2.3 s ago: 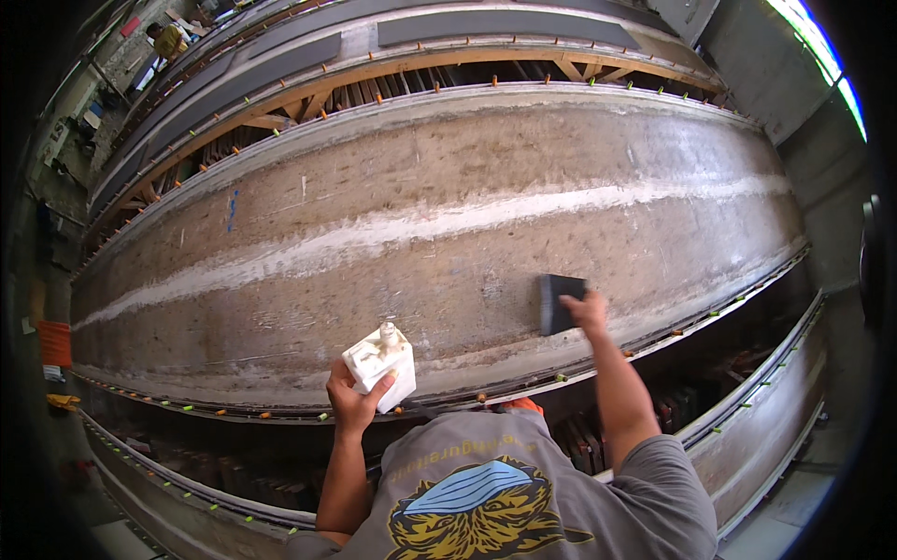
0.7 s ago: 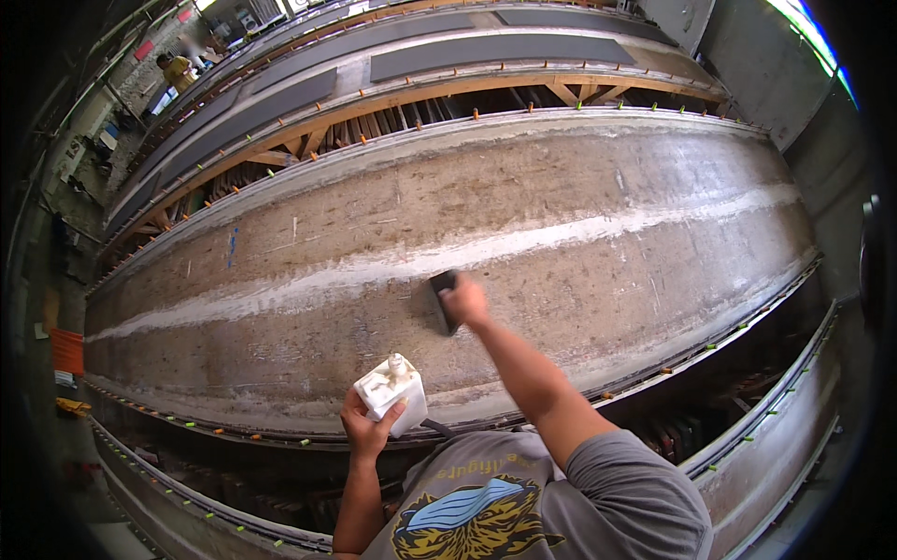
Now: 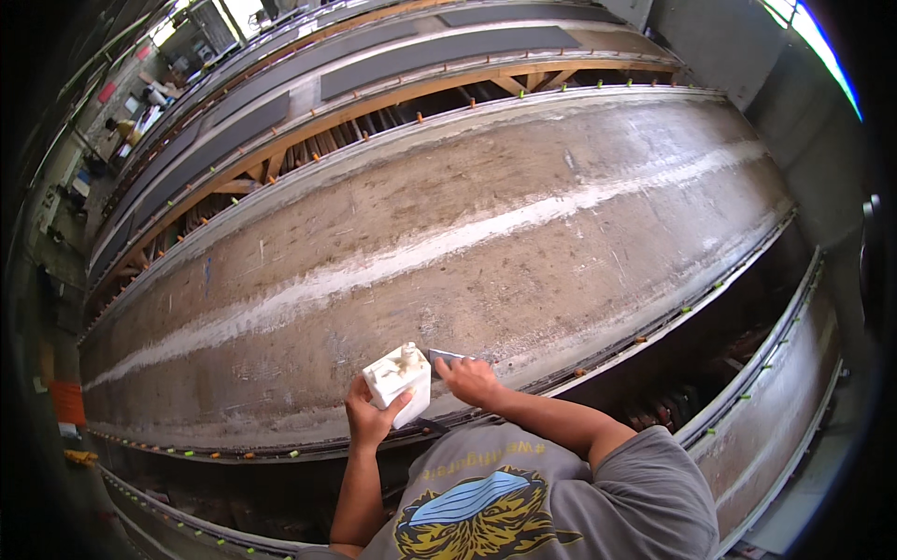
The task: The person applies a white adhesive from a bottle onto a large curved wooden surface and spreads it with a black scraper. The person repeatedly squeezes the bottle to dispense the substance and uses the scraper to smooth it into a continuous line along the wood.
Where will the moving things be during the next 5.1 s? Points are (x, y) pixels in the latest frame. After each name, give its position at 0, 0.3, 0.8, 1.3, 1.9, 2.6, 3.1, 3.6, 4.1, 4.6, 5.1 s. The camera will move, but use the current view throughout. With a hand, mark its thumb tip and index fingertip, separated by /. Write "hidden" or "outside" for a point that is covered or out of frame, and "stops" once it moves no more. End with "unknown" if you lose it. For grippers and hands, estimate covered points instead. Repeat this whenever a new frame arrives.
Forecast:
white plastic glue bottle: (399, 384) (429, 358) (536, 301) (562, 297) (546, 306) (526, 265) (513, 246) (540, 320) (417, 374) (440, 371) (452, 360)
black scraper: (448, 360) (562, 303) (628, 297) (633, 303) (634, 303) (633, 303) (634, 301) (633, 289) (508, 301) (592, 270) (496, 281)
left hand: (409, 392)/(389, 373) (434, 371)/(410, 345) (543, 318)/(515, 282) (573, 317)/(558, 282) (557, 319)/(557, 296) (540, 280)/(534, 255) (527, 266)/(516, 237) (546, 336)/(521, 312) (425, 381)/(401, 365) (449, 378)/(421, 366) (461, 365)/(430, 355)
right hand: (452, 372)/(447, 361) (563, 313)/(570, 301) (630, 297)/(636, 292) (639, 303)/(643, 301) (641, 302)/(645, 300) (639, 302)/(644, 300) (640, 302)/(645, 299) (634, 286)/(644, 279) (507, 320)/(508, 303) (595, 261)/(606, 255) (481, 288)/(481, 274)

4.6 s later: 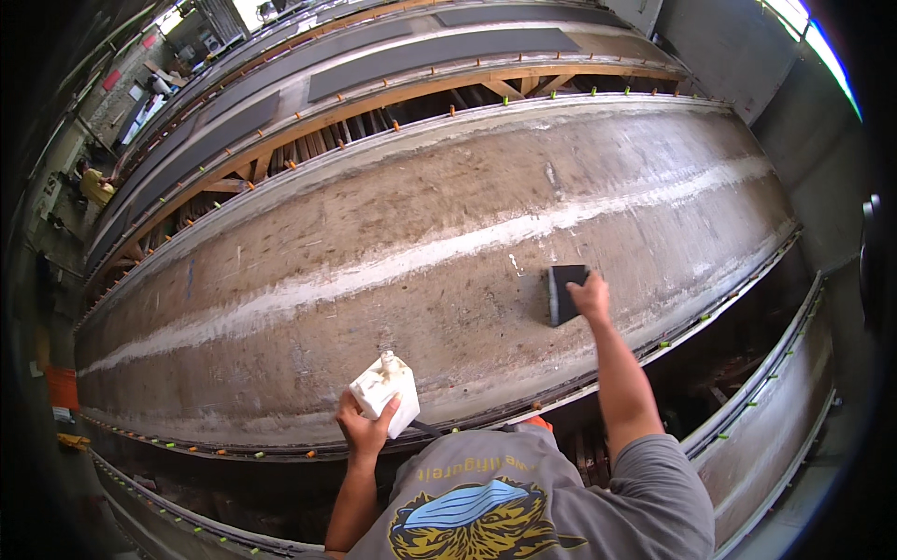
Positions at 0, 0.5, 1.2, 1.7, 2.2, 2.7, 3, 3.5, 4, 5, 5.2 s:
white plastic glue bottle: (387, 393) (395, 386) (362, 389) (358, 390) (367, 400) (365, 408) (380, 404) (413, 400) (426, 405) (421, 403) (436, 399)
black scraper: (565, 293) (461, 300) (421, 307) (557, 277) (439, 298) (524, 261) (546, 257) (497, 311) (560, 296) (517, 342) (557, 315)
left hand: (395, 401)/(370, 386) (403, 392)/(373, 379) (369, 397)/(345, 378) (366, 395)/(344, 380) (377, 405)/(355, 392) (373, 413)/(350, 403) (387, 408)/(364, 397) (423, 406)/(392, 395) (436, 411)/(404, 397) (431, 409)/(406, 399) (449, 406)/(423, 400)
right hand: (568, 284)/(582, 277) (445, 306)/(445, 291) (431, 319)/(436, 308) (563, 274)/(577, 262) (433, 303)/(432, 286) (526, 256)/(541, 247) (543, 262)/(545, 256) (501, 305)/(514, 294) (552, 312)/(553, 297) (519, 345)/(534, 326) (555, 324)/(563, 303)

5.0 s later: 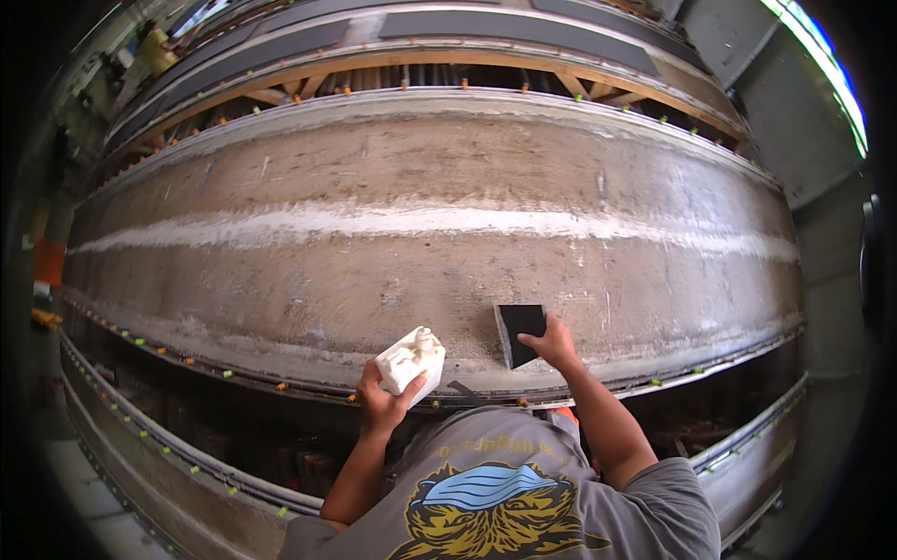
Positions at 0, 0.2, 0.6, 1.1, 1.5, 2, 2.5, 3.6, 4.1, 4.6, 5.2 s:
white plastic glue bottle: (413, 367) (430, 367) (469, 373) (510, 373) (602, 342) (655, 327) (651, 317) (647, 246) (573, 291) (519, 327) (551, 328)
black scraper: (520, 333) (565, 320) (545, 320) (604, 279) (688, 322) (699, 329) (701, 330) (698, 330) (677, 320) (596, 288) (613, 274)
left hand: (422, 376)/(399, 358) (442, 378)/(417, 364) (481, 382)/(450, 363) (520, 384)/(495, 363) (602, 359)/(588, 328) (660, 347)/(656, 314) (656, 334)/(661, 311) (654, 268)/(655, 241) (580, 294)/(561, 272) (526, 331)/(507, 309) (559, 330)/(537, 311)
right hand: (521, 337)/(540, 323) (562, 328)/(574, 310) (552, 325)/(558, 302) (608, 282)/(616, 264) (686, 327)/(696, 325) (696, 333)/(708, 334) (698, 333)/(706, 336) (695, 334)/(703, 337) (675, 336)/(681, 331) (600, 305)/(607, 293) (611, 282)/(616, 276)

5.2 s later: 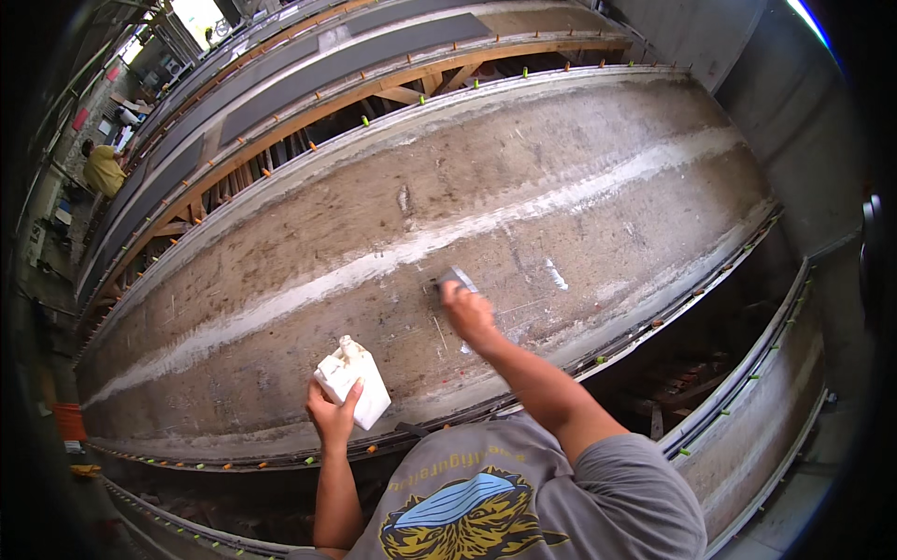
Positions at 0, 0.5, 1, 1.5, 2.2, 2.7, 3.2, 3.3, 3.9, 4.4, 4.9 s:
white plastic glue bottle: (353, 382) (358, 383) (352, 394) (339, 406) (342, 413) (331, 407) (334, 399) (333, 396) (338, 396) (343, 387) (344, 386)
black scraper: (455, 286) (534, 254) (450, 272) (514, 243) (499, 247) (387, 321) (505, 233) (451, 288) (568, 269) (595, 264) (560, 271)
left hand: (359, 383)/(335, 372) (361, 387)/(338, 371) (358, 398)/(333, 383) (345, 409)/(322, 394) (346, 415)/(324, 402) (336, 408)/(317, 396) (338, 404)/(318, 389) (339, 400)/(318, 386) (342, 399)/(322, 381) (348, 393)/(327, 373) (350, 392)/(330, 372)
right hand: (457, 295)/(460, 286) (542, 252)/(544, 232) (440, 275)/(444, 265) (513, 240)/(523, 223) (506, 260)/(505, 234) (383, 330)/(395, 301) (513, 239)/(514, 232) (465, 295)/(465, 289) (555, 271)/(570, 255) (599, 264)/(612, 253) (555, 287)/(555, 276)

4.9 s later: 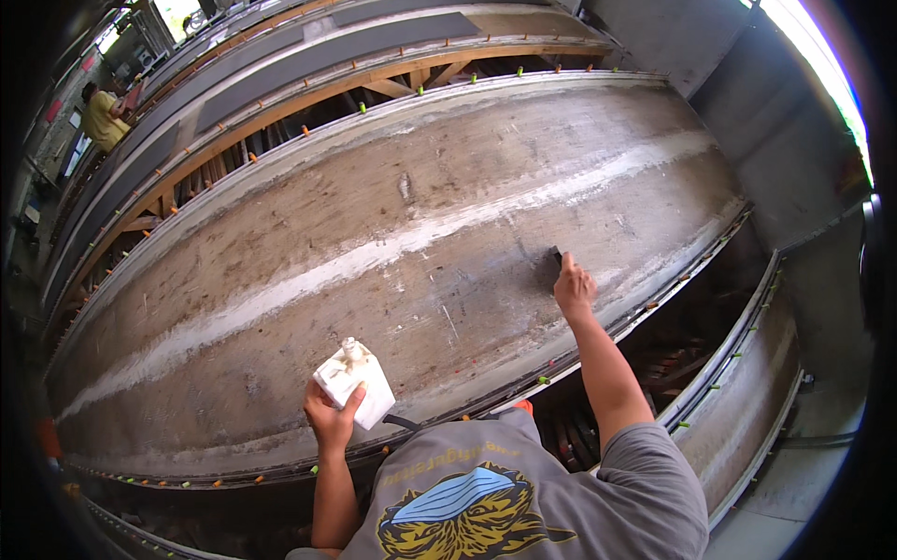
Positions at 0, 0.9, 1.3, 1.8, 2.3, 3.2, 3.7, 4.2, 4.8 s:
white plastic glue bottle: (355, 382) (351, 384) (361, 371) (352, 386) (354, 392) (392, 403) (453, 386) (452, 382) (453, 406)
black scraper: (558, 260) (504, 213) (411, 284) (514, 226) (467, 257) (495, 268) (505, 307) (505, 318) (483, 313)
left hand: (362, 388)/(337, 368) (359, 387)/(333, 368) (367, 377)/(342, 358) (359, 390)/(334, 374) (362, 395)/(337, 378) (396, 402)/(365, 394) (459, 389)/(427, 385) (462, 387)/(431, 382) (471, 408)/(437, 413)
right hand: (554, 275)/(553, 264) (516, 219)/(520, 211) (417, 281)/(424, 262) (514, 234)/(516, 223) (474, 249)/(486, 236) (496, 264)/(509, 255) (513, 300)/(521, 283) (517, 310)/(526, 287) (489, 319)/(490, 291)

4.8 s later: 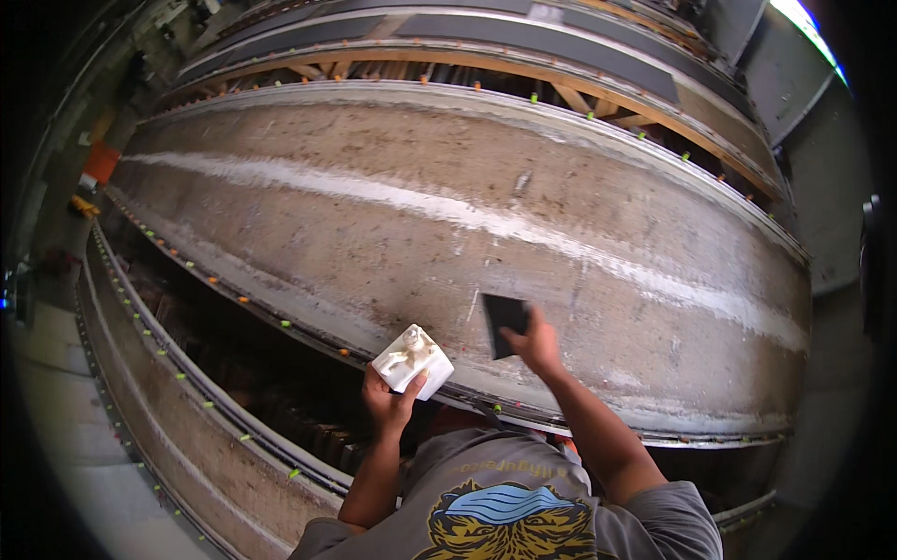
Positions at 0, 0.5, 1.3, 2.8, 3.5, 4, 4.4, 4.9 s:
white plastic glue bottle: (413, 363) (377, 380) (416, 348) (685, 370) (692, 367) (692, 364) (698, 304) (647, 323)
black scraper: (506, 323) (383, 308) (499, 266) (708, 402) (710, 402) (709, 402) (710, 400) (709, 393)
left hand: (423, 375)/(398, 357) (390, 392)/(361, 376) (425, 365)/(401, 342) (689, 388)/(690, 355) (694, 388)/(698, 362) (694, 384)/(700, 359) (702, 325)/(704, 296) (657, 324)/(644, 299)
right hand: (505, 332)/(526, 312) (392, 305)/(386, 275) (503, 269)/(520, 241) (705, 406)/(726, 405) (707, 404)/(728, 404) (706, 404)/(726, 404) (707, 403)/(726, 403) (705, 395)/(714, 394)

